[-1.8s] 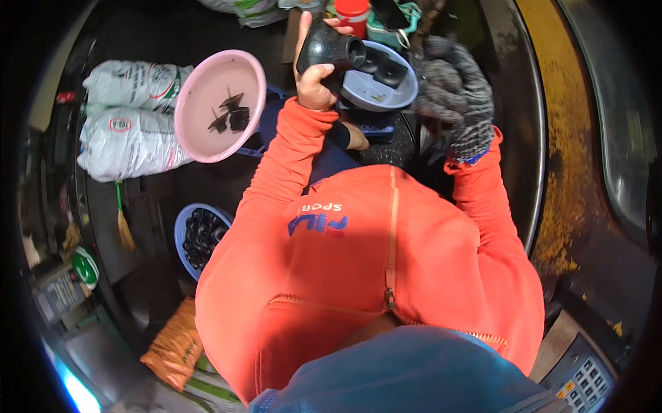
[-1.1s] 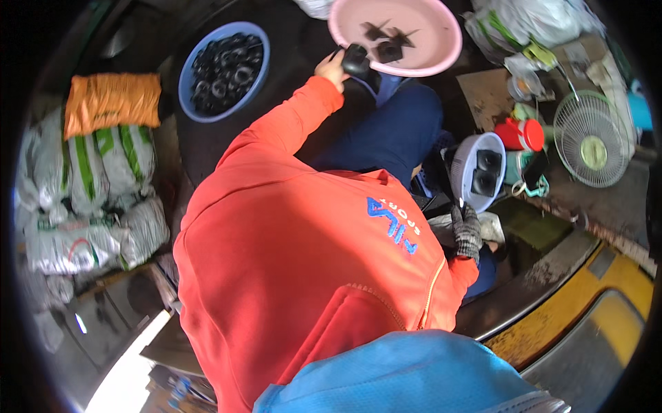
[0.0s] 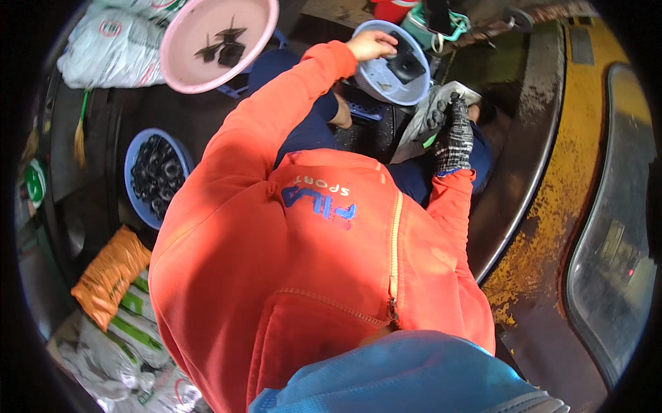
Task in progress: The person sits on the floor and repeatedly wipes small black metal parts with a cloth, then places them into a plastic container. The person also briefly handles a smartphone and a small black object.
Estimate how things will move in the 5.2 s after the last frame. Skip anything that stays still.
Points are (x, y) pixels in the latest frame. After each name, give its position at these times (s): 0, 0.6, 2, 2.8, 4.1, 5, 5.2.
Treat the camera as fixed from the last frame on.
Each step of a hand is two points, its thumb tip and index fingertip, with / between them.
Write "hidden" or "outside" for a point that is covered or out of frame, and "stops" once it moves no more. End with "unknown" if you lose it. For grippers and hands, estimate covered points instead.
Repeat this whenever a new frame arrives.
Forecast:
black square-flanged horn part: (399, 46) (414, 52) (423, 114) (443, 119) (453, 119) (409, 135) (432, 127)
left hand: (390, 49)/(388, 40) (399, 64)/(416, 57) (439, 137)/(449, 114) (451, 139)/(461, 110) (439, 137)/(471, 101) (396, 169)/(432, 151) (410, 147)/(465, 121)
right hand: (454, 99)/(450, 94) (442, 102)/(434, 97) (400, 125)/(410, 97) (411, 117)/(427, 93) (425, 119)/(443, 96) (404, 126)/(406, 102) (406, 123)/(421, 95)

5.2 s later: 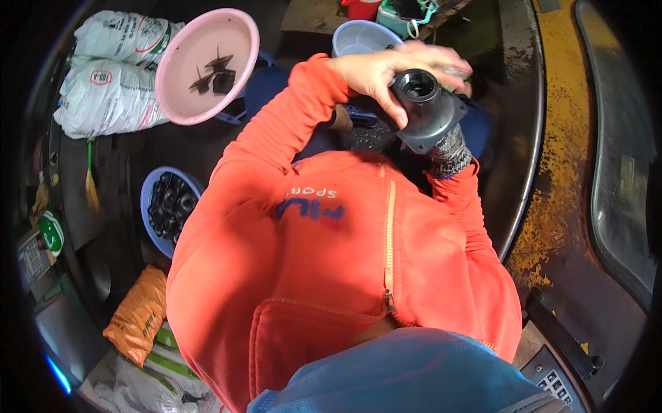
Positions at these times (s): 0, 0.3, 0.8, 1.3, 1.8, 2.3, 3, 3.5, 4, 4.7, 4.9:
black square-flanged horn part: (424, 105) (435, 98) (416, 123) (358, 40) (419, 66) (370, 70) (371, 74) (373, 60) (383, 49) (399, 68) (380, 79)
small thin trimming knife: hidden hidden hidden (396, 110) (402, 89) (407, 70) (403, 72) (397, 77) hidden hidden hidden
left hand: (404, 124)/(449, 87) (443, 114)/(448, 83) (416, 144)/(436, 122) (341, 23)/(383, 22) (382, 60)/(389, 33) (360, 56)/(385, 40) (364, 60)/(392, 44) (362, 61)/(386, 21) (371, 65)/(389, 8) (392, 123)/(376, 19) (364, 54)/(396, 33)
right hand: (397, 104)/(404, 76) (409, 92)/(414, 67) (394, 123)/(391, 93) (438, 91)/(420, 79) (438, 81)/(427, 68) (418, 91)/(415, 72) (416, 92)/(408, 73) (403, 102)/(392, 78) (392, 108)/(382, 90) (421, 72)/(408, 62) (411, 83)/(404, 59)

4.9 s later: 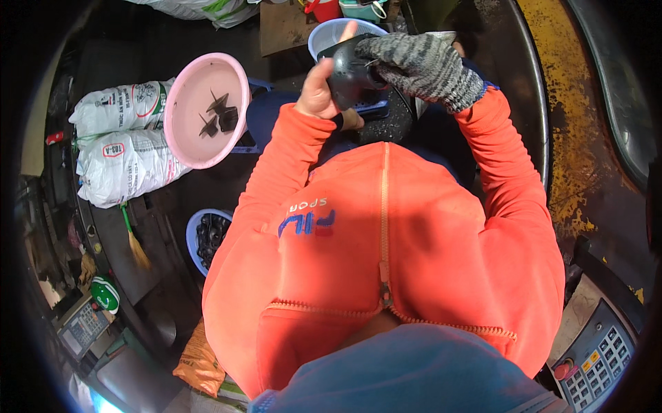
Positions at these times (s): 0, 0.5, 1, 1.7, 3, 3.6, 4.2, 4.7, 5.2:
black square-flanged horn part: (353, 71) (342, 64) (331, 50) (349, 58) (226, 95) (205, 128) (308, 66) (334, 64) (364, 66)
small thin trimming knife: hidden (373, 55) (371, 60) (371, 75) (387, 45) (380, 44) hidden hidden hidden
left hand: (321, 56)/(350, 23) (328, 62)/(346, 24) (332, 65)/outside (354, 80)/(358, 39) (211, 99)/(199, 97) (193, 128)/(180, 128) (261, 69)/(253, 43) (344, 66)/(320, 42) (378, 73)/(343, 45)
right hand: (385, 64)/(368, 43) (391, 68)/(374, 52) (383, 83)/(360, 64) (396, 86)/(373, 86) (386, 58)/(384, 54) (382, 48)/(382, 47) (331, 59)/(320, 47) (349, 74)/(343, 59) (349, 72)/(348, 49)

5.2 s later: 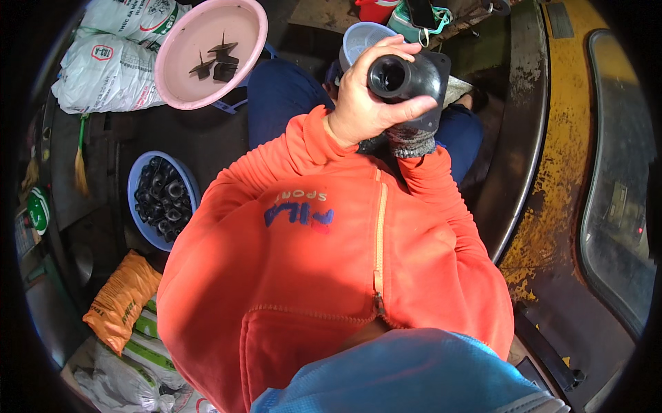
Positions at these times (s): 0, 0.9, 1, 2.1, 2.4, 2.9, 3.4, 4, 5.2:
black square-flanged horn part: (408, 87) (415, 120) (414, 122) (406, 119) (396, 138) (311, 21) (208, 81) hidden hidden
small thin trimming knife: hidden hidden hidden hidden hidden (418, 85) hidden hidden (442, 80)
left hand: (422, 102)/(410, 62) (421, 143)/(433, 110) (418, 145)/(432, 114) (413, 140)/(435, 115) (386, 150)/(425, 144) (294, 18)/(314, 11) (203, 85)/(209, 88) (157, 167)/(160, 172) (400, 63)/(404, 58)
right hand: (386, 83)/(395, 62) (384, 114)/(392, 82) (383, 116)/(390, 83) (404, 102)/(405, 75) (415, 117)/(396, 113) (433, 86)/(421, 89) (429, 92)/(414, 88) (412, 65)/(396, 59) (450, 81)/(444, 82)

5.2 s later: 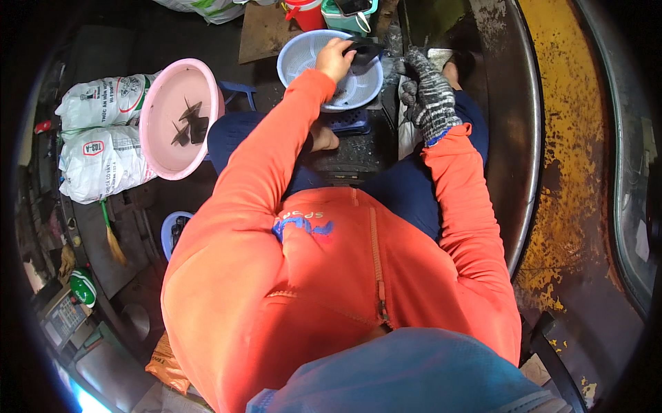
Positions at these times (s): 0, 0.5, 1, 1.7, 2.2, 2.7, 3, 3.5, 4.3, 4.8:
black square-flanged horn part: (362, 53) (329, 67) (359, 76) (357, 72) (350, 64) (284, 50) (287, 50) (301, 55) (360, 77) (352, 86)
left hand: (353, 56)/(355, 47) (349, 83)/(329, 44) (368, 84)/(332, 47) (360, 70)/(351, 56) (354, 78)/(349, 47) (264, 40)/(292, 26) (268, 42)/(289, 30) (276, 40)/(301, 34) (366, 78)/(349, 52) (353, 93)/(361, 71)
right hand: (407, 54)/(401, 58) (356, 75)/(347, 57) (343, 87)/(348, 58) (355, 94)/(353, 77) (352, 88)/(347, 59) (362, 67)/(358, 62) (384, 50)/(373, 50) (361, 81)/(351, 61) (336, 94)/(336, 74) (339, 106)/(330, 84)

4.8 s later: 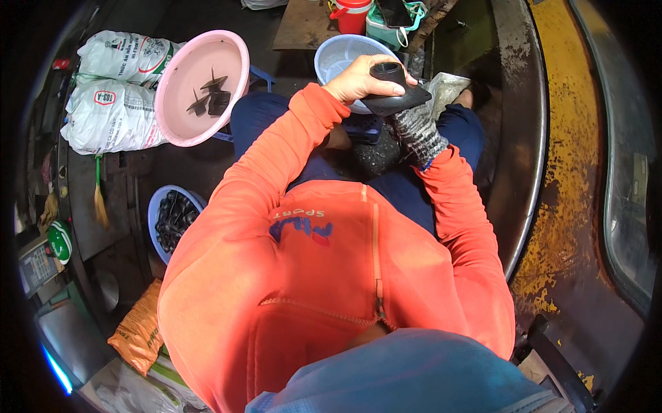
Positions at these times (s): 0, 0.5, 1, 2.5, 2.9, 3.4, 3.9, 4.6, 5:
black square-flanged horn part: (394, 90) (416, 81) (402, 96) (386, 111) (415, 90) (405, 102) (392, 118) (411, 105) (392, 109)
left hand: (399, 94)/(407, 80) (426, 92)/(412, 58) (406, 107)/(414, 85) (379, 124)/(410, 108) (426, 101)/(418, 68) (413, 114)/(416, 87) (374, 135)/(413, 120) (415, 116)/(424, 88) (386, 111)/(412, 101)
right hand: (380, 104)/(376, 85) (403, 80)/(402, 64) (379, 108)/(381, 82) (380, 114)/(378, 92) (407, 84)/(403, 73) (377, 115)/(377, 96) (385, 133)/(384, 106) (384, 108)/(386, 92) (367, 149)/(360, 128)

